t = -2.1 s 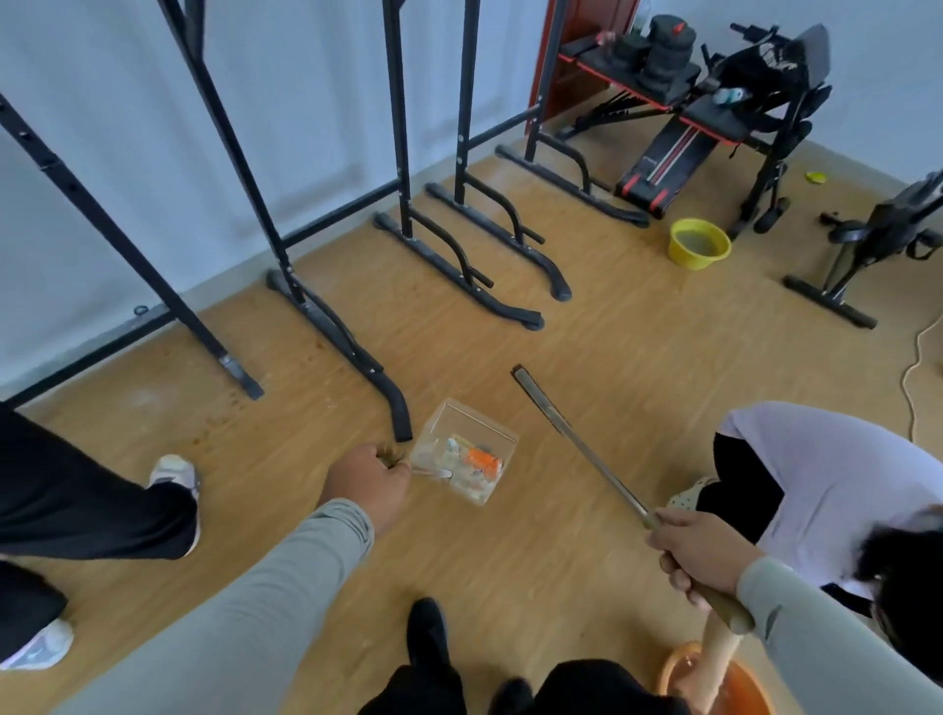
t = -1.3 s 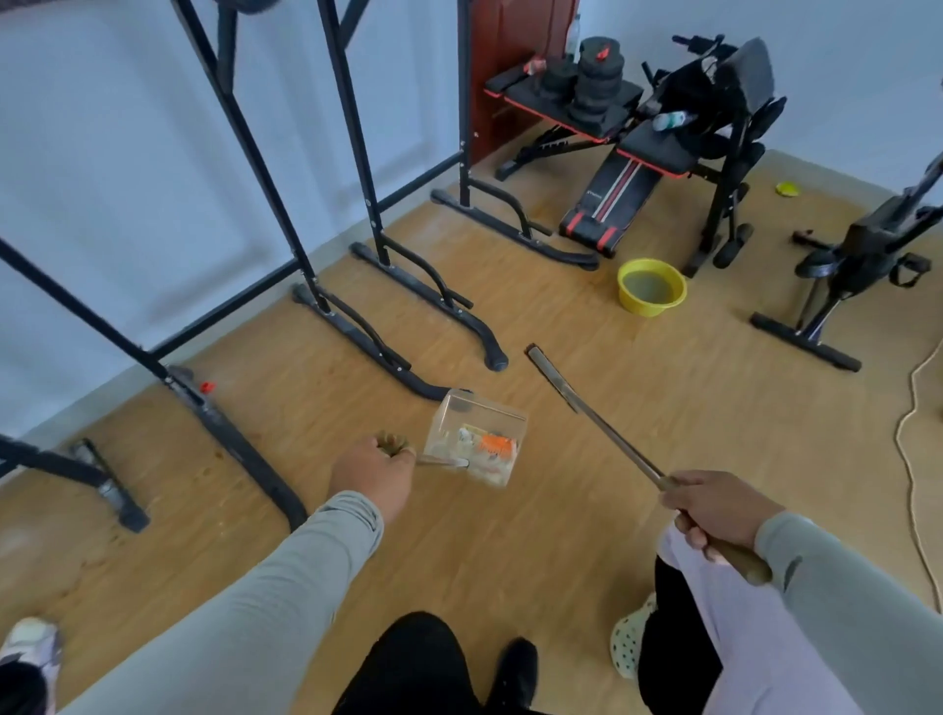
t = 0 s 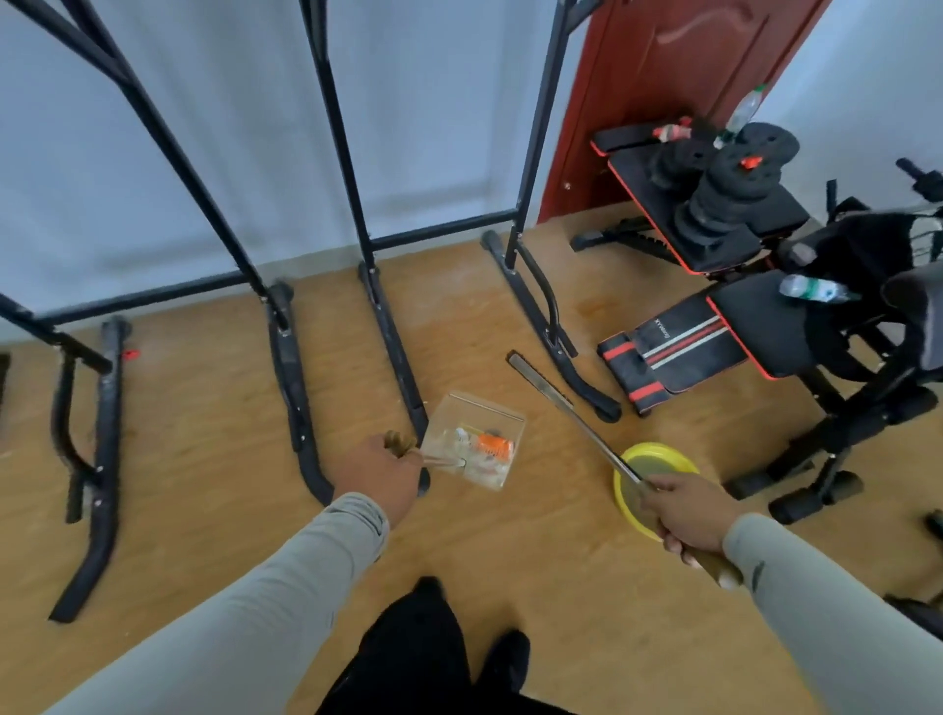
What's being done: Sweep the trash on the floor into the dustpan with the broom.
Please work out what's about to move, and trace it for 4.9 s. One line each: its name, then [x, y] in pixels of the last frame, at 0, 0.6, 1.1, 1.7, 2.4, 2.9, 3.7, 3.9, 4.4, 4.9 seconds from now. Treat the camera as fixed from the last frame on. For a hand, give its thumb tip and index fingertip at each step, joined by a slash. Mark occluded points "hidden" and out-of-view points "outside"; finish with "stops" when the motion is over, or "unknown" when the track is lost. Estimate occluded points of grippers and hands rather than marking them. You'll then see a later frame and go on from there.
long-handled broom: [592, 435] [562, 290] [510, 222] [538, 262] [536, 310] [488, 222] [480, 221] [464, 249] [543, 299] [520, 296]
clear long-handled dustpan with trash: [469, 445] [490, 318] [486, 260] [501, 252] [509, 269] [488, 268] [484, 295] [484, 298] [499, 318] [514, 331]
left hand: [411, 449]/[403, 462] [462, 327]/[458, 334] [476, 273]/[475, 273] [492, 275]/[490, 276] [504, 290]/[495, 293] [488, 301]/[482, 298] [485, 329]/[478, 330] [487, 334]/[480, 333] [504, 359]/[496, 358] [511, 374]/[501, 372]
right hand: [649, 505]/[632, 493] [613, 317]/[607, 326] [548, 228]/[550, 237] [580, 277]/[579, 286] [601, 319]/[594, 321] [524, 247]/[528, 250] [520, 236]/[520, 239] [511, 264]/[515, 270] [621, 271]/[599, 279] [593, 257]/[566, 272]

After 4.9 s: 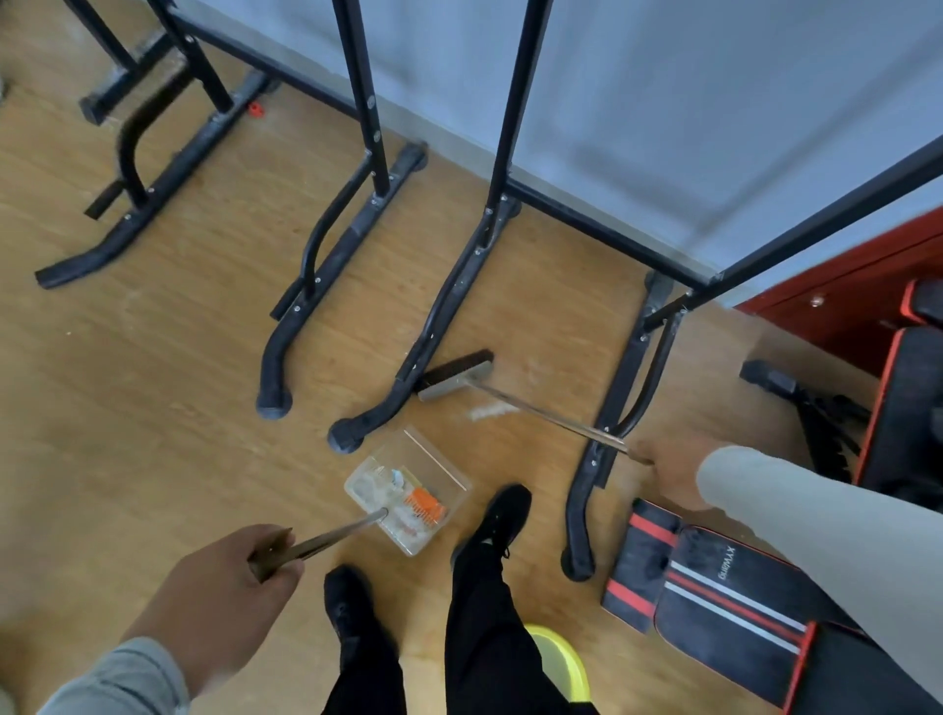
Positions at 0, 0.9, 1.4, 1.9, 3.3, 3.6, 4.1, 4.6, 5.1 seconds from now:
long-handled broom: [542, 414] [596, 434] [613, 495] [479, 563] [502, 546] [511, 556] [465, 584] [513, 557] [529, 567]
clear long-handled dustpan with trash: [404, 495] [430, 450] [391, 498] [383, 520] [392, 493] [381, 491] [377, 494] [383, 496] [351, 524]
white clump of fluff: [492, 410] [492, 410] [492, 410] hidden [474, 454] hidden hidden hidden hidden
left hand: [300, 564]/[298, 546] [328, 508]/[327, 489] [314, 516]/[317, 494] [307, 534]/[310, 518] [372, 504]/[367, 505] [367, 506]/[361, 510] [371, 498]/[364, 503] [364, 493]/[363, 491] [314, 542]/[314, 538]
right hand: [678, 474]/[629, 445] [652, 553]/[646, 526] [661, 626]/[652, 605] [471, 653]/[469, 637] [505, 641]/[524, 625] outside/[572, 673] [509, 684]/[504, 673] [538, 669]/[537, 637] outside/[584, 699]

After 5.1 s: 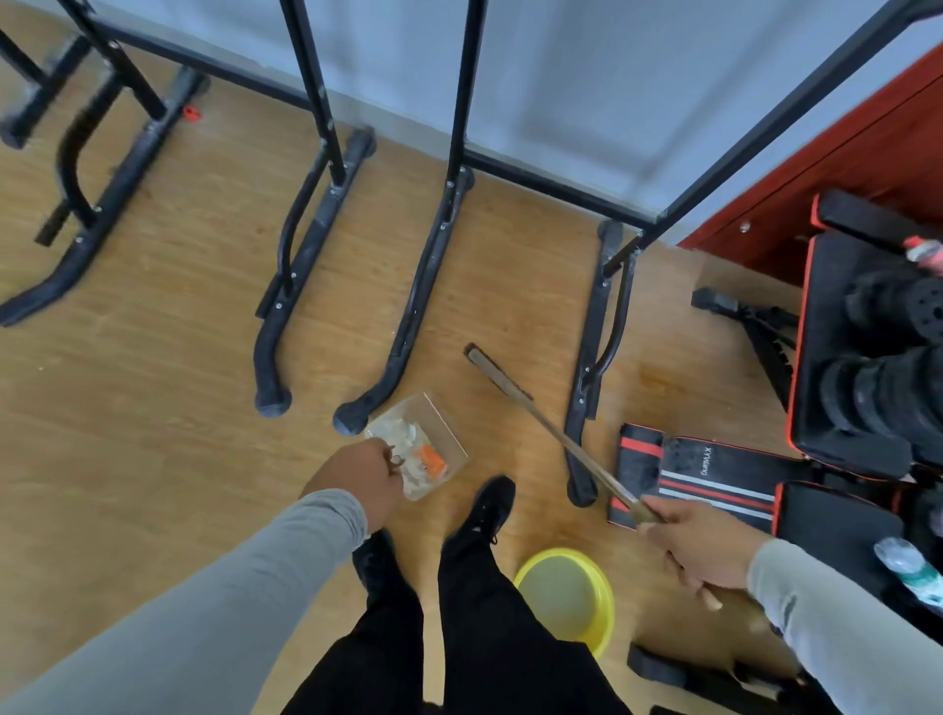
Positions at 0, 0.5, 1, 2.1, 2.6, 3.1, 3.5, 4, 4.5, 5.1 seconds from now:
long-handled broom: [569, 444] [535, 491] [489, 515] [258, 531] outside outside outside outside outside outside
clear long-handled dustpan with trash: [414, 447] [395, 461] [378, 479] [41, 671] outside outside outside outside outside outside
left hand: [388, 465]/[385, 465] [380, 477]/[378, 478] [366, 483]/[362, 473] outside outside outside outside outside outside outside
right hand: [649, 531]/[631, 521] [637, 579]/[612, 555] [565, 592]/[560, 560] [358, 573]/[372, 560] outside/[4, 556] outside outside outside outside outside

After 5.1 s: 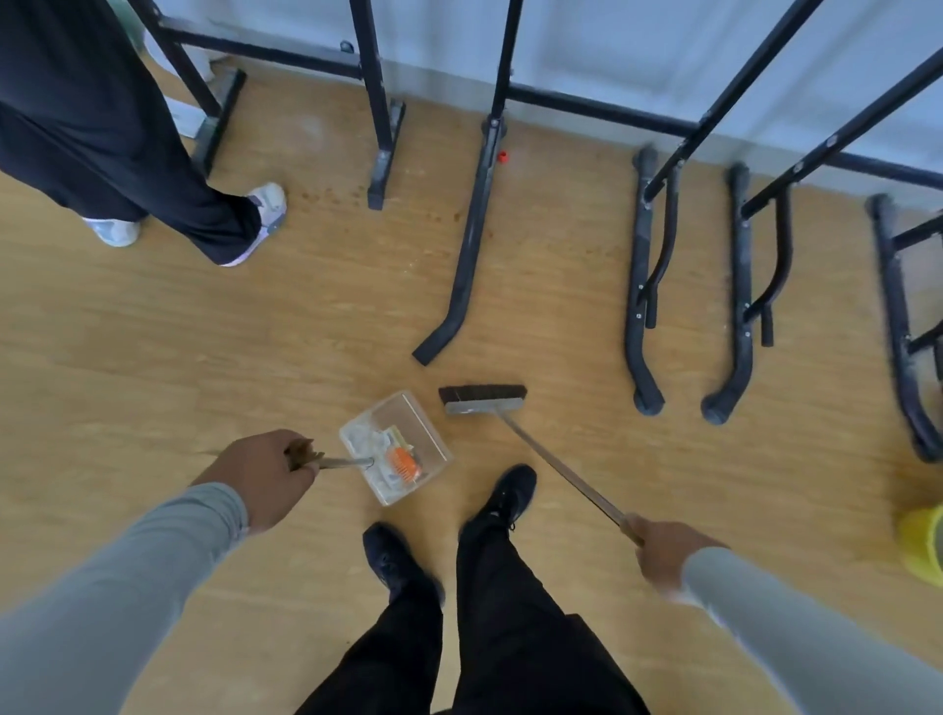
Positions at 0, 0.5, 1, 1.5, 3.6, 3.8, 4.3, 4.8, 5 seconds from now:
long-handled broom: [554, 461] [573, 434] [517, 464] [488, 481] [291, 412] [282, 390] [282, 402] [301, 419] [210, 491]
clear long-handled dustpan with trash: [392, 450] [378, 444] [354, 435] [345, 444] [102, 463] [71, 503] [70, 498] [101, 485] [102, 485]
left hand: [312, 460]/[309, 452] [326, 447]/[324, 448] [333, 451]/[333, 452] [325, 455]/[324, 457] outside outside outside [57, 498]/[70, 494] [55, 497]/[68, 492]
right hand: [661, 551]/[624, 509] [609, 519]/[597, 501] [623, 555]/[604, 522] [601, 571]/[579, 543] [381, 470]/[367, 466] [362, 430]/[372, 414] [372, 425]/[365, 399] [358, 499]/[363, 466] [262, 542]/[250, 534]

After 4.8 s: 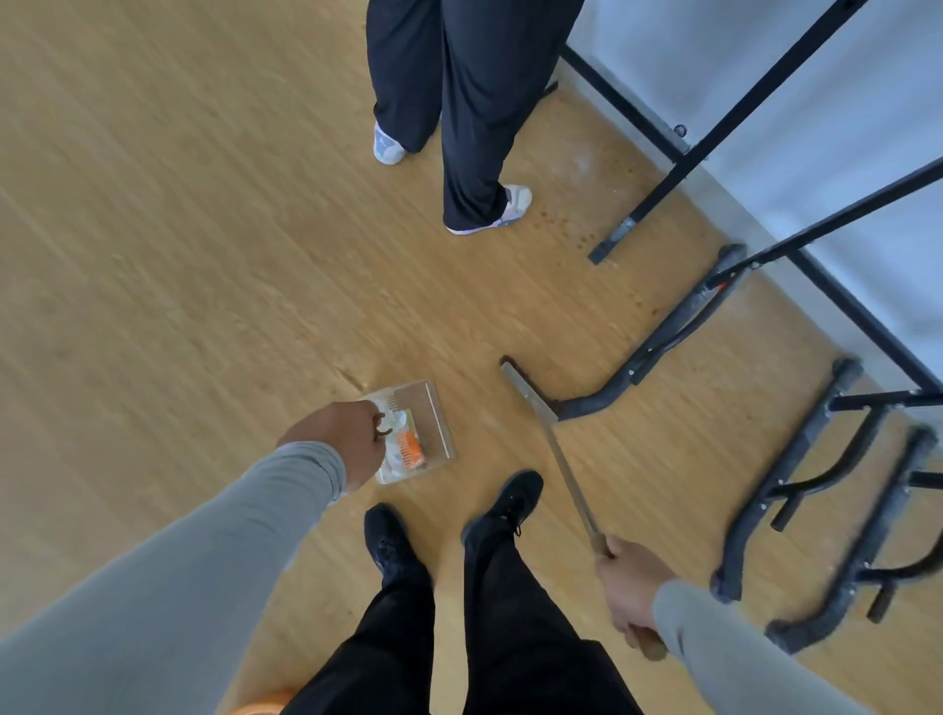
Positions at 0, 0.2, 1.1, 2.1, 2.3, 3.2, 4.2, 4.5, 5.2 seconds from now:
long-handled broom: [567, 476] [497, 505] [479, 506] [450, 424] [372, 393] outside outside outside outside
clear long-handled dustpan with trash: [405, 432] [405, 431] [369, 460] [241, 507] [157, 534] outside outside outside outside
left hand: [378, 424]/[374, 420] [375, 422]/[373, 416] [338, 450]/[333, 453] [117, 550]/[120, 547] outside outside outside outside outside
right hand: [610, 600]/[603, 558] [540, 595]/[522, 574] [557, 596]/[539, 581] [537, 486]/[524, 449] [461, 419]/[456, 398] outside outside outside outside

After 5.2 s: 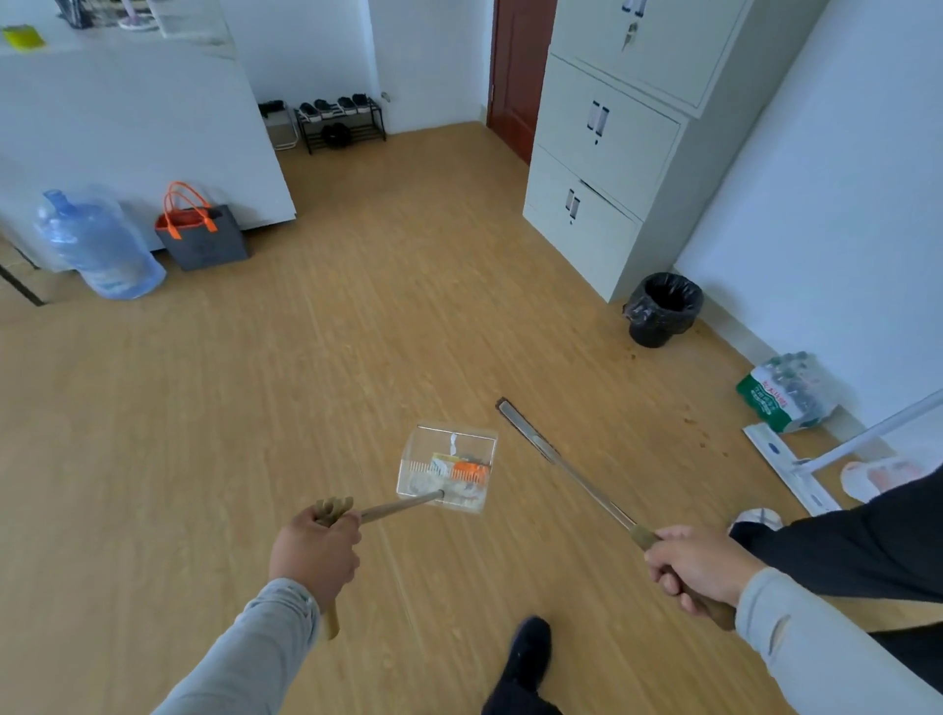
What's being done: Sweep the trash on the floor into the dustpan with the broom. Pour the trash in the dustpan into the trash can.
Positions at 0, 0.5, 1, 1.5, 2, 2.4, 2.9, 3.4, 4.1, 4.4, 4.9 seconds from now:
long-handled broom: [592, 492] [609, 388] [554, 326] [541, 288] [608, 262] [645, 244] [648, 201] [678, 176] [764, 189] stops
clear long-handled dustpan with trash: [445, 473] [492, 353] [462, 282] [462, 238] [541, 194] [577, 175] [599, 131] [631, 107] [723, 129] [731, 137] [736, 125]
left hand: [350, 518]/[352, 524] [403, 376]/[402, 380] [386, 279]/[382, 292] [417, 238]/[413, 247] [505, 174]/[503, 191] [540, 159]/[537, 174] [563, 127]/[559, 141] [600, 114]/[590, 124] [682, 129]/[683, 133] [691, 130]/[693, 134] [693, 129]/[698, 132]
right hand: [656, 573]/[648, 569] [652, 449]/[653, 447] [583, 376]/[579, 372] [556, 328]/[553, 325] [619, 295]/[611, 300] [652, 278]/[643, 283] [651, 224]/[643, 230] [671, 198]/[665, 201] [758, 215]/[749, 218] [759, 218]/[749, 225] [756, 219]/[746, 230]

